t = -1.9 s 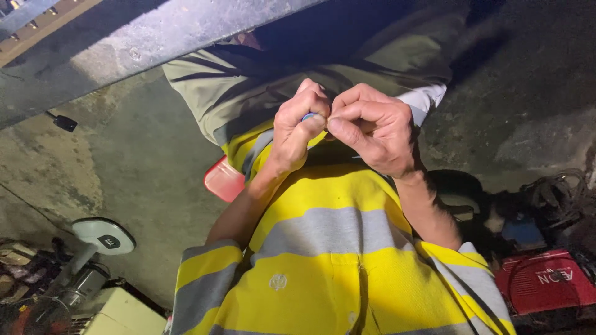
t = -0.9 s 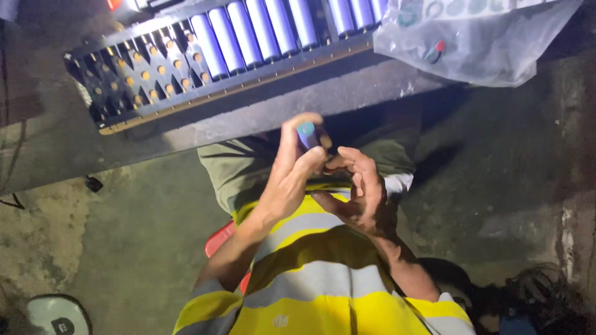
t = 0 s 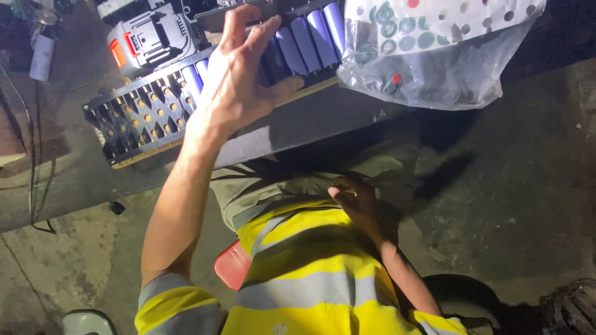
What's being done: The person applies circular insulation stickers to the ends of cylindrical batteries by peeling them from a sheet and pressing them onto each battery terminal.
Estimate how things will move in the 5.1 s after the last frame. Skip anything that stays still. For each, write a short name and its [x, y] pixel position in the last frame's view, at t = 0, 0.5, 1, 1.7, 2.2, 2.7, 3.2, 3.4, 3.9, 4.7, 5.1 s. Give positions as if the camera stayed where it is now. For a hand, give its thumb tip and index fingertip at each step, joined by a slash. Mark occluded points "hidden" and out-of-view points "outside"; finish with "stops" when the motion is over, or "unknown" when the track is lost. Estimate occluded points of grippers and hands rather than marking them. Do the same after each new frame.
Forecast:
purple cylindrical battery: [291, 50] [291, 50] [291, 50] [291, 60] [293, 64] [378, 13] hidden hidden hidden outside [398, 20]
white sheet of ring stickers: [442, 20] [442, 20] [442, 20] [442, 20] [442, 20] [442, 20] outside outside outside outside outside
left hand: [301, 82]/[277, 16] [294, 83]/[274, 8] [307, 95]/[273, 34] [303, 107]/[299, 80] [272, 58]/[275, 38] outside outside outside [439, 1]/outside outside outside
right hand: [331, 189]/[331, 186] [329, 187]/[330, 179] [331, 186]/[332, 178] [328, 186]/[355, 194] [406, 139]/[412, 125] outside outside outside outside outside outside

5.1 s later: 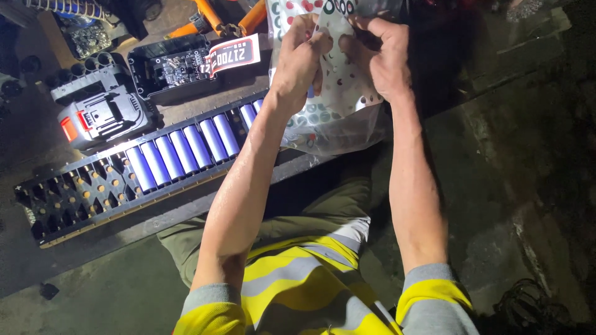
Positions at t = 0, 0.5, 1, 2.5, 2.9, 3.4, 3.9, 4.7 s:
purple cylindrical battery: [310, 91] [304, 96] [301, 98] [270, 267] [270, 259] [261, 264] [272, 265] [252, 268]
white sheet of ring stickers: [342, 56] [340, 59] [331, 63] hidden hidden hidden hidden hidden
green ring sticker: hidden hidden hidden [302, 258] [287, 266] [281, 270] [270, 259] [270, 260]
left hand: [324, 38]/[321, 38] [320, 54]/[319, 61] [325, 53]/[339, 54] [277, 272]/[274, 240] [271, 265]/[282, 250] [262, 272]/[249, 271] [268, 276]/[278, 255] [270, 267]/[273, 264]
right hand: [336, 36]/[341, 22] [357, 21]/[358, 42] [347, 29]/[355, 46] [308, 247]/[312, 243] [287, 263]/[293, 260] [281, 267]/[285, 266] [275, 261]/[273, 259] [275, 261]/[269, 264]

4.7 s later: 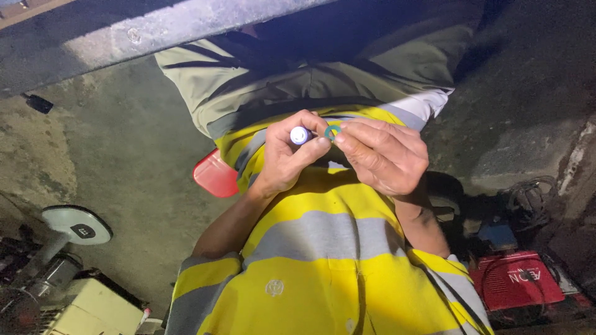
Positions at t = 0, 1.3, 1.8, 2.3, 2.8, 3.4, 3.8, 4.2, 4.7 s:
purple cylindrical battery: [300, 136] [319, 117] [349, 102] [341, 101] [341, 99] [340, 100] [335, 104] [331, 103] [328, 106]
green ring sticker: [332, 133] [355, 114] [376, 107] [352, 106] [346, 106] [343, 108] [339, 109] [336, 107] [332, 109]
left hand: [328, 140]/[332, 136] [352, 126]/[351, 114] [342, 116]/[357, 83] [335, 127]/[360, 85] [339, 124]/[361, 84] [341, 116]/[358, 90] [338, 115]/[352, 94] [333, 113]/[346, 97] [329, 117]/[344, 101]
right hand: [343, 138]/[334, 142] [361, 114]/[365, 119] [387, 104]/[389, 113] [364, 108]/[365, 113] [355, 107]/[358, 111] [349, 107]/[355, 110] [346, 110]/[349, 113] [347, 108]/[379, 57] [350, 108]/[356, 85]

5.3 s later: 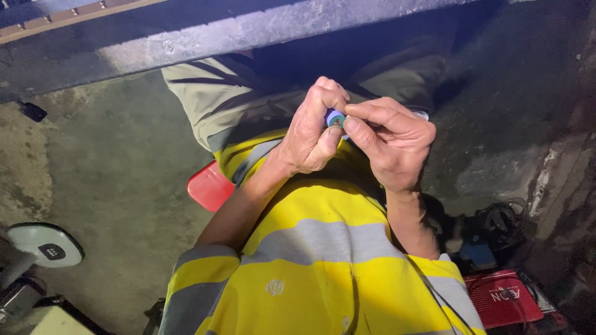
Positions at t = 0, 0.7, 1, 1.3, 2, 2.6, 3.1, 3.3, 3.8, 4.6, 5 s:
purple cylindrical battery: [335, 119] [334, 119] [332, 120] [330, 118] outside outside stops
left hand: [336, 128]/[346, 113] [340, 130]/[343, 111] [339, 128]/[342, 108] [330, 128]/[335, 107] outside outside outside outside outside outside unknown
right hand: [346, 118]/[350, 110] [347, 112]/[343, 106] [339, 112]/[344, 106] [325, 125]/[333, 103] [349, 106]/[339, 94] [346, 102]/[340, 100] [384, 118]/[338, 82] [330, 97]/[330, 86] [331, 92]/[328, 84] [333, 91]/[331, 85] [394, 83]/[384, 72]

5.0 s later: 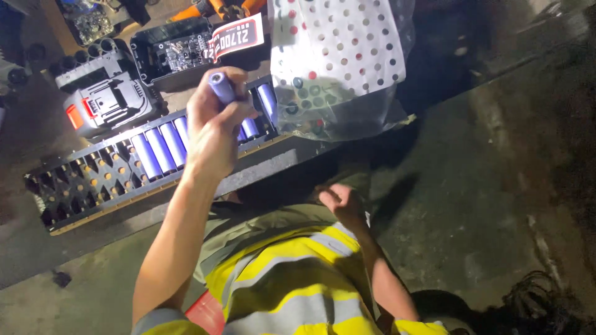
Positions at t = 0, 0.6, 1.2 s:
purple cylindrical battery: [223, 89] [306, 19] [296, 32]
white sheet of ring stickers: [346, 48] [349, 32] [333, 34]
left hand: [253, 106]/[240, 71] [321, 23]/[316, 13] [310, 40]/[307, 35]
right hand: [323, 196]/[316, 191] [401, 48]/[402, 50] [352, 22]/outside

